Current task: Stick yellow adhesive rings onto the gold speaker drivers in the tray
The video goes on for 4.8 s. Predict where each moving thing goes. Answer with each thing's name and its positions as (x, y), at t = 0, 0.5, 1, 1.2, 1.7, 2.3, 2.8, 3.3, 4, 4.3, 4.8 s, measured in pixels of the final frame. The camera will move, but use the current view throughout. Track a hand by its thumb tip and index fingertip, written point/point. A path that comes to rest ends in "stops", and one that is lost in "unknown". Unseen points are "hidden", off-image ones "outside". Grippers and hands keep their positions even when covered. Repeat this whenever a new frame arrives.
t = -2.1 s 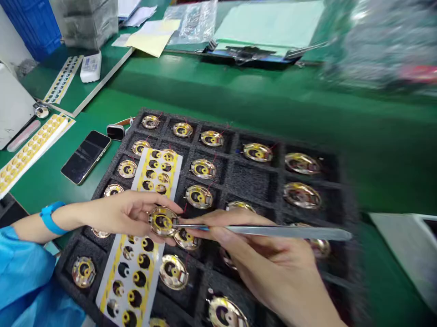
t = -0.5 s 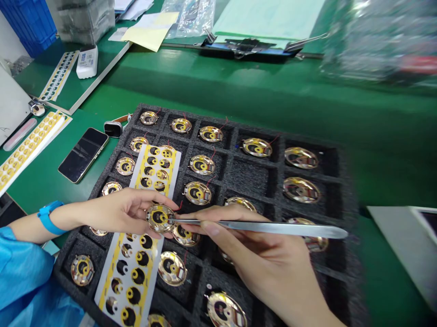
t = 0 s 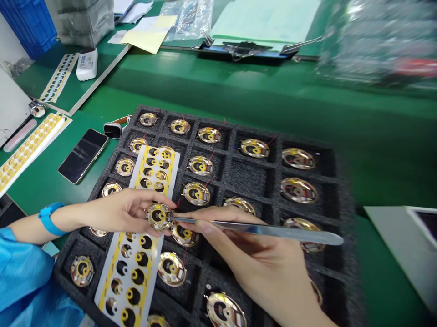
metal tweezers: (257, 229) (261, 249) (267, 269) (278, 268) (312, 252) (310, 249) (307, 248) (305, 247) (289, 266) (289, 267) outside
gold speaker driver: (159, 216) (157, 216) (155, 216) (151, 215) (151, 214) (152, 222) (154, 230) (149, 236) hidden hidden (214, 199)
left hand: (157, 232)/(179, 213) (165, 226)/(169, 212) (163, 220)/(168, 210) (163, 216)/(163, 206) (151, 206)/(166, 198) (149, 214)/(168, 203) (147, 222)/(170, 213) (150, 231)/(169, 221) (156, 226)/(180, 202) (154, 223)/(181, 206) (164, 172)/(189, 174)
right hand: (194, 220)/(188, 224) (190, 227)/(181, 226) (203, 242)/(199, 232) (216, 244)/(221, 231) (222, 217)/(221, 215) (222, 214)/(219, 214) (218, 215)/(214, 213) (220, 216)/(214, 214) (212, 232)/(210, 225) (213, 232)/(212, 225) (391, 155)/(385, 149)

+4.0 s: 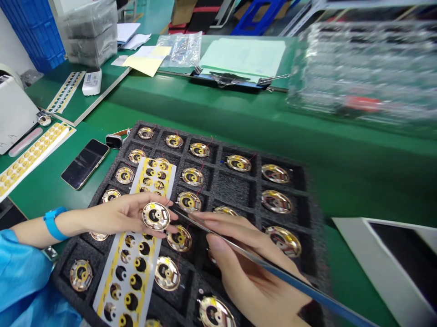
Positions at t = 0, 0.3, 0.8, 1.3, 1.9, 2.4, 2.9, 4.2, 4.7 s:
metal tweezers: (266, 264) (266, 265) (421, 209) (361, 175) (358, 171) (419, 235) (175, 256) (222, 244) (193, 216)
gold speaker driver: (156, 216) (155, 217) (182, 193) (273, 192) (227, 191) stops
gold speaker driver: (225, 213) (225, 213) (225, 213) (225, 213) (223, 212) (177, 201) (155, 221) (140, 183) (137, 179)
left hand: (154, 230)/(176, 208) (152, 227)/(177, 212) (161, 181)/(184, 184) (249, 179)/(247, 167) (225, 211)/(218, 195) (194, 206)/(178, 188) (151, 232)/(174, 212) (139, 190)/(149, 177) (137, 186)/(147, 171)
right hand: (204, 236)/(202, 228) (205, 237)/(203, 228) (340, 175)/(335, 170) (309, 156)/(312, 143) (308, 151)/(308, 138) (303, 190)/(290, 180) (200, 278)/(164, 256) (177, 225)/(168, 221) (165, 209)/(156, 206)

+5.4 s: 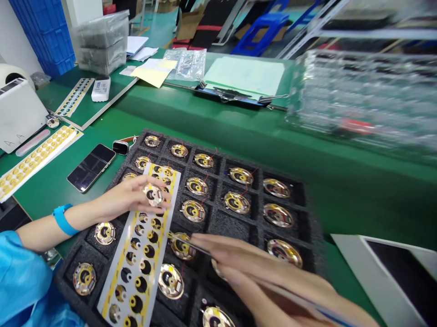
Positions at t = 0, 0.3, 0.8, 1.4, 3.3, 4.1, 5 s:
metal tweezers: (256, 281) (271, 255) (283, 262) (282, 266) (209, 260) (282, 245) (296, 230)
gold speaker driver: (154, 194) (167, 230) (168, 230) (168, 231) (155, 218) (159, 220) (154, 224)
yellow adhesive ring: (171, 238) (168, 230) (169, 230) (168, 230) (153, 217) (159, 220) (154, 224)
left hand: (152, 205)/(165, 189) (169, 247)/(195, 233) (166, 247)/(195, 234) (175, 252)/(195, 235) (176, 227)/(167, 220) (163, 233)/(173, 219) (155, 231)/(163, 224)
right hand: (214, 263)/(200, 259) (218, 244)/(206, 238) (218, 244)/(208, 243) (214, 241)/(203, 242) (195, 285)/(192, 268) (220, 217)/(213, 212) (240, 204)/(233, 200)

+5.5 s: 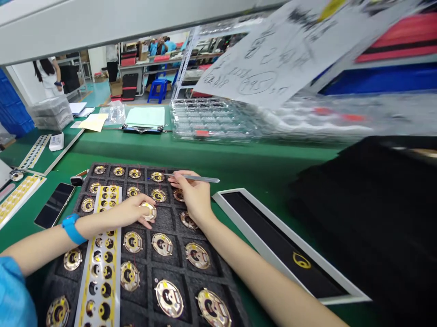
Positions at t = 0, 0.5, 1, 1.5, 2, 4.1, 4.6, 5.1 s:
metal tweezers: (193, 178) (190, 177) (192, 179) (193, 181) (228, 249) (242, 255) (142, 209) (131, 204)
gold speaker driver: (148, 213) (163, 220) stops
left hand: (149, 214)/(157, 209) (163, 242)/(158, 231) (169, 258)/(163, 246) (165, 240)/(154, 249) (163, 240)/(154, 252) unknown
right hand: (176, 171)/(174, 168) (171, 171)/(170, 167) (174, 173)/(173, 171) (173, 175)/(176, 178) (196, 238)/(191, 231) (208, 239)/(201, 234) (125, 206)/(123, 207) (113, 206)/(114, 208)

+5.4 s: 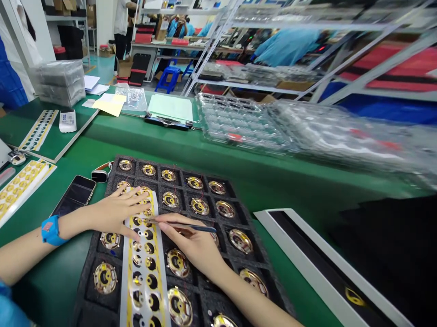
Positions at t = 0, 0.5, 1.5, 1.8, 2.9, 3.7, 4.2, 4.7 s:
metal tweezers: (182, 225) (179, 220) (201, 221) (303, 266) (320, 310) (320, 308) (320, 310) (319, 315)
yellow adhesive ring: (146, 221) (148, 221) (153, 223) (217, 249) (223, 280) stops
left hand: (142, 239)/(153, 207) (140, 243)/(152, 208) (139, 239)/(152, 206) (142, 236)/(156, 199) (206, 301)/(212, 293) stops
right hand: (158, 223)/(153, 223) (158, 220)/(153, 219) (187, 220)/(178, 216) (270, 257)/(258, 249) (270, 290)/(263, 288) (267, 288)/(255, 286) (263, 288)/(251, 284) (261, 288)/(247, 283)

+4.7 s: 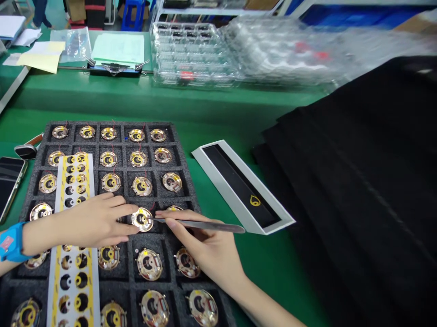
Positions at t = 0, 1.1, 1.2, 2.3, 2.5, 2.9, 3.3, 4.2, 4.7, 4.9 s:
metal tweezers: (199, 224) (199, 221) (199, 221) (198, 225) (210, 242) (220, 234) (220, 231) (219, 225) (214, 220) (216, 219)
left hand: (127, 239)/(136, 231) (128, 240)/(135, 233) (128, 240)/(136, 232) (130, 246)/(144, 221) (129, 247)/(144, 219) (134, 248)/(141, 206) (129, 228)/(131, 215) unknown
right hand: (166, 218)/(158, 217) (166, 216)/(161, 217) (166, 216)/(161, 217) (165, 217)/(157, 216) (172, 224)/(163, 223) (178, 216)/(173, 217) (182, 213)/(175, 212) (185, 210)/(177, 208) (182, 208)/(175, 205) (178, 208)/(174, 205)

